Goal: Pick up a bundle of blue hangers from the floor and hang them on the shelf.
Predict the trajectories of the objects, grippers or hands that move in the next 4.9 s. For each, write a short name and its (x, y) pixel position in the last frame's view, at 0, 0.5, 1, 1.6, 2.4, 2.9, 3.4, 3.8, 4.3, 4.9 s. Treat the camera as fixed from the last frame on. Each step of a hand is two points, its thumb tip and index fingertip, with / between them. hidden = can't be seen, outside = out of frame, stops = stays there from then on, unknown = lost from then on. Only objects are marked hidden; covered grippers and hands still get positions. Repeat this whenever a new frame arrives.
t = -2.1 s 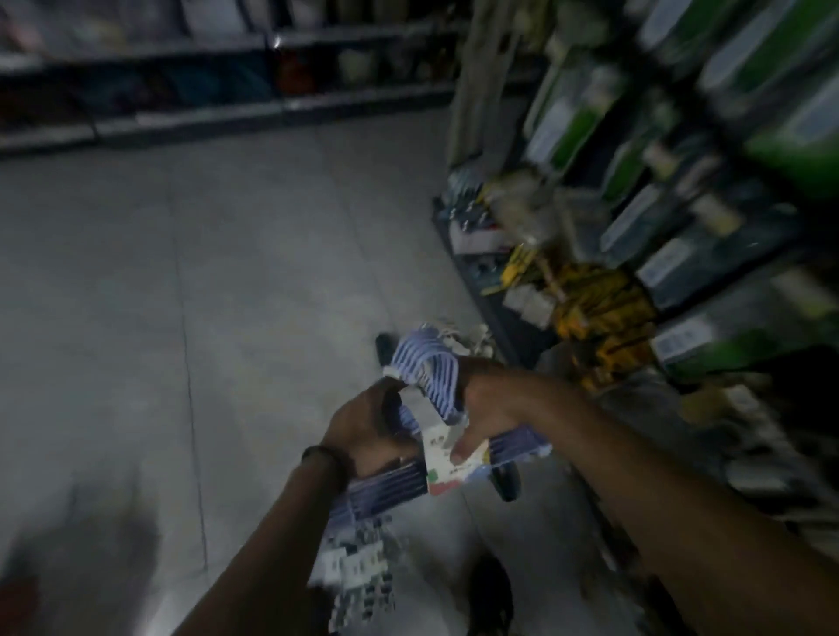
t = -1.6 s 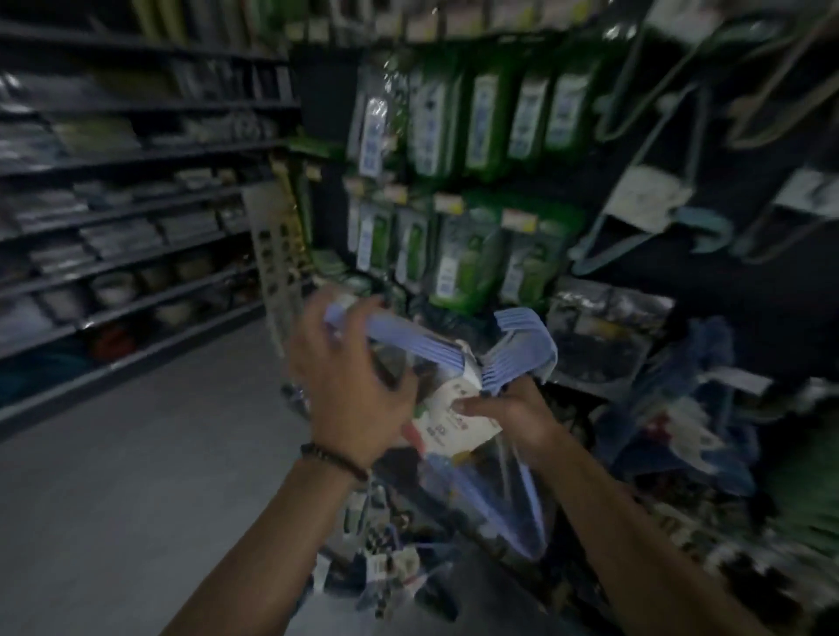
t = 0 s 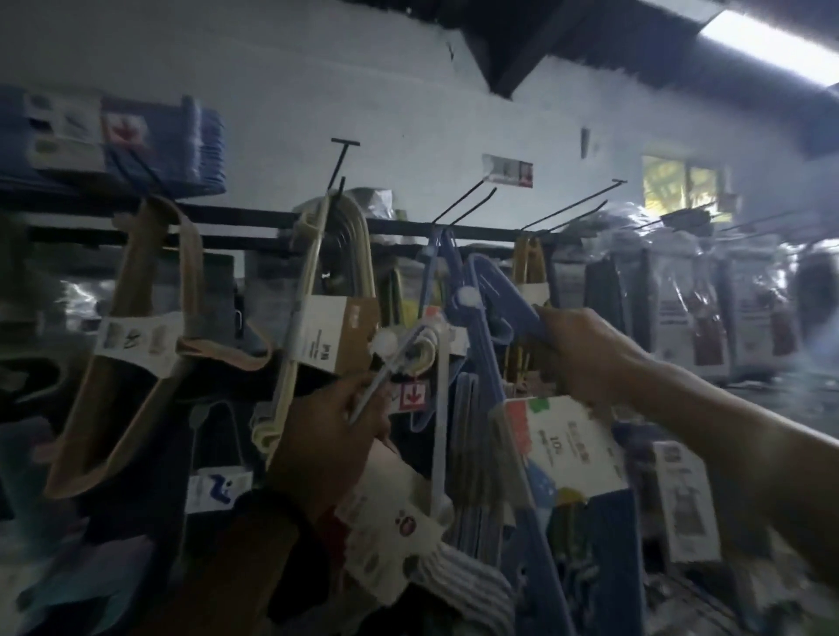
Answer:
blue hanger bundle with colorful label: (557, 452) (520, 314) (506, 309) (476, 313) (486, 324) (376, 348) hidden hidden hidden hidden
pale gray hanger bundle with red and white label: (391, 522) (426, 405) (444, 386) (440, 372) (395, 401) (157, 521) outside outside outside outside
left hand: (386, 384)/(397, 386) (468, 297)/(466, 318) (483, 289)/(480, 308) (476, 274)/(466, 296) (400, 284)/(400, 306) (85, 358)/(106, 365) outside outside outside unknown
right hand: (529, 340)/(537, 344) (513, 264)/(517, 258) (519, 225)/(522, 226) (491, 262)/(494, 255) (470, 215)/(466, 253) (142, 400)/(166, 404) outside outside/(18, 460) outside/(10, 536) outside

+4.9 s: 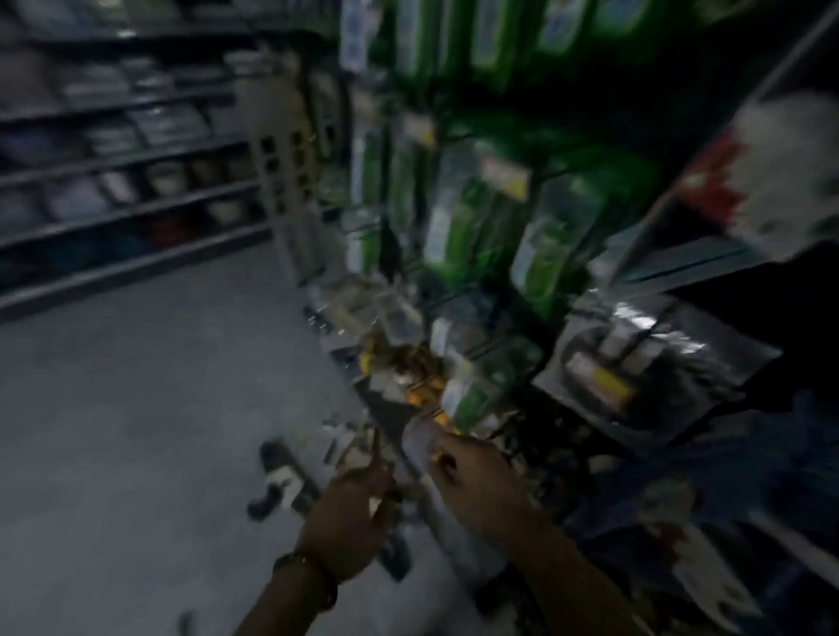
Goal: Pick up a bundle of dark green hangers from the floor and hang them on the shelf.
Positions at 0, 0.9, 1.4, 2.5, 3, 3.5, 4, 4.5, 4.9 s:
blue hanger bundle with colorful label: hidden (332, 492) (365, 523) (359, 531) (373, 539) (365, 523) (352, 552) (325, 567) (295, 503)
metal clip hanger bundle: hidden (307, 485) (333, 512) (287, 578) (279, 588) stops
dark green hanger bundle: hidden (348, 512) (348, 512) (348, 512) (348, 512) (348, 512) (346, 546) (320, 561) (268, 487)
left hand: (393, 483)/(393, 492) (306, 549)/(308, 549) (342, 536)/(331, 533) (302, 576)/(303, 584) (332, 550)/(337, 562) (366, 516)/(362, 525) (355, 547)/(347, 557) (325, 574)/(323, 574) (280, 492)/(282, 500)
right hand: (429, 459)/(440, 470) (357, 513)/(356, 516) (377, 523)/(383, 499) (377, 522)/(374, 520) (392, 542)/(392, 536) (377, 530)/(381, 531) (366, 564)/(370, 567) (329, 535)/(343, 519) (283, 467)/(287, 465)

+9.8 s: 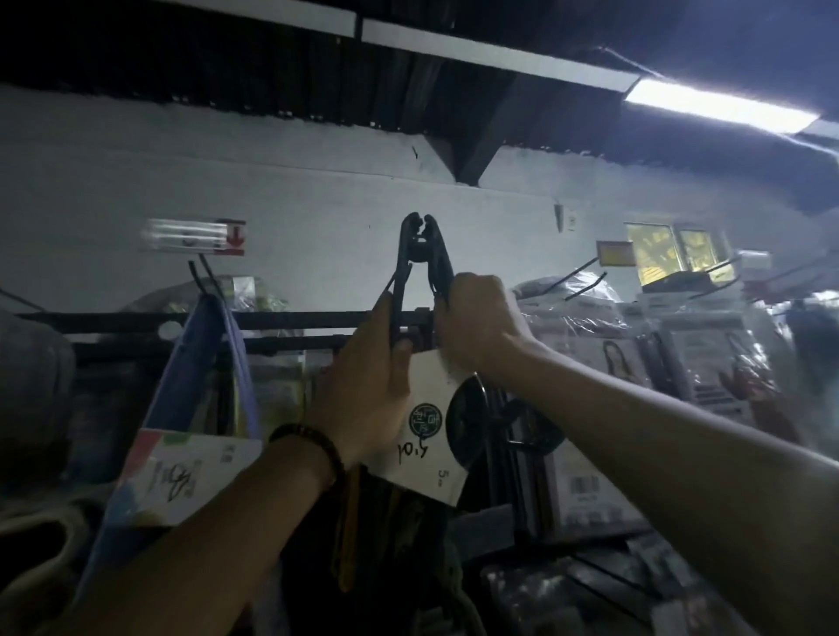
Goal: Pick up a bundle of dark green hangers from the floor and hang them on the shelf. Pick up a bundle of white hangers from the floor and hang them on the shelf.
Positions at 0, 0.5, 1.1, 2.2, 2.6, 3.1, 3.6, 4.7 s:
dark green hanger bundle: (430, 422) (412, 426) (391, 442) hidden hidden hidden hidden hidden
left hand: (410, 333)/(405, 281) (395, 383)/(397, 320) (384, 446)/(380, 383) unknown
right hand: (448, 303)/(455, 316) (432, 334)/(430, 338) (410, 379)/(418, 351) unknown

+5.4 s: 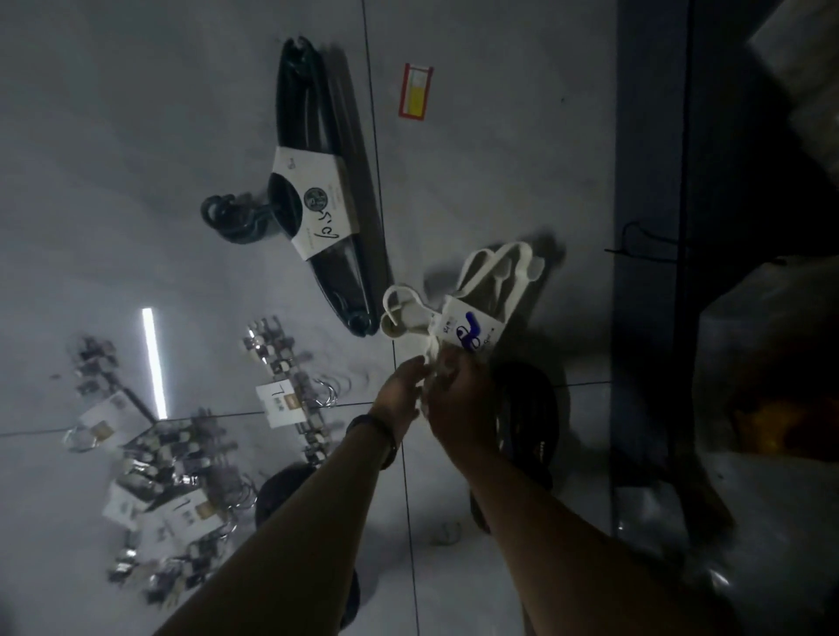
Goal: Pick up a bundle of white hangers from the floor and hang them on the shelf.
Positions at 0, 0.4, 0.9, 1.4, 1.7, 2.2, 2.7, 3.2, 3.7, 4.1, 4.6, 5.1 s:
small white hanger bundle: (439, 334) (440, 357) (459, 390) (442, 349) (465, 341) (354, 266) (372, 276) (348, 275) (336, 308) hidden hidden hidden
small white hanger bundle: (469, 329) (460, 324) (439, 341) (513, 352) (530, 314) (508, 305) (466, 291) (377, 278) (378, 310) hidden hidden hidden
left hand: (423, 363)/(439, 363) (438, 371)/(434, 361) (359, 362)/(387, 320) (398, 356)/(398, 350) (454, 359)/(435, 348) (373, 313)/(338, 296) (373, 305)/(374, 305) (378, 257)/(355, 287) (377, 305)/(353, 292) unknown
right hand: (439, 360)/(444, 354) (476, 300)/(518, 290) (475, 326)/(489, 290) (510, 317)/(526, 329) (556, 290)/(538, 315) (550, 279)/(507, 316) (501, 278)/(468, 300) (390, 275)/(424, 285) (399, 304)/(377, 345) unknown

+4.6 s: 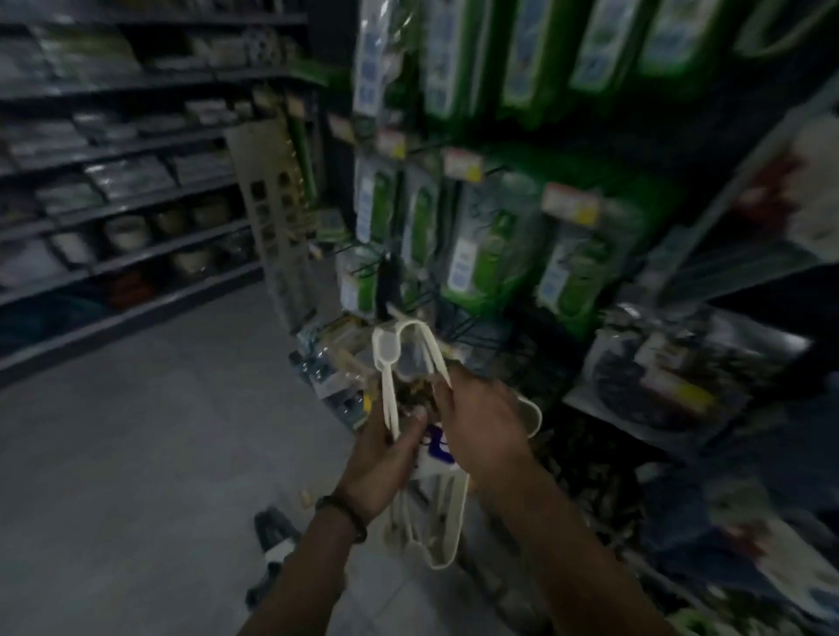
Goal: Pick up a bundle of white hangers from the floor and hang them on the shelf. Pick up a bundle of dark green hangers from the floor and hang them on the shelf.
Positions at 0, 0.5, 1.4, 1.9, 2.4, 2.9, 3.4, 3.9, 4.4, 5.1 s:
small white hanger bundle: (409, 443) (826, 484) outside outside outside outside outside outside hidden hidden
small white hanger bundle: (442, 446) outside outside outside outside outside outside hidden hidden hidden
left hand: (422, 403)/(424, 395) outside outside outside outside outside outside outside (605, 560)/(590, 560) outside
right hand: (437, 373)/(446, 385) outside outside outside outside unknown

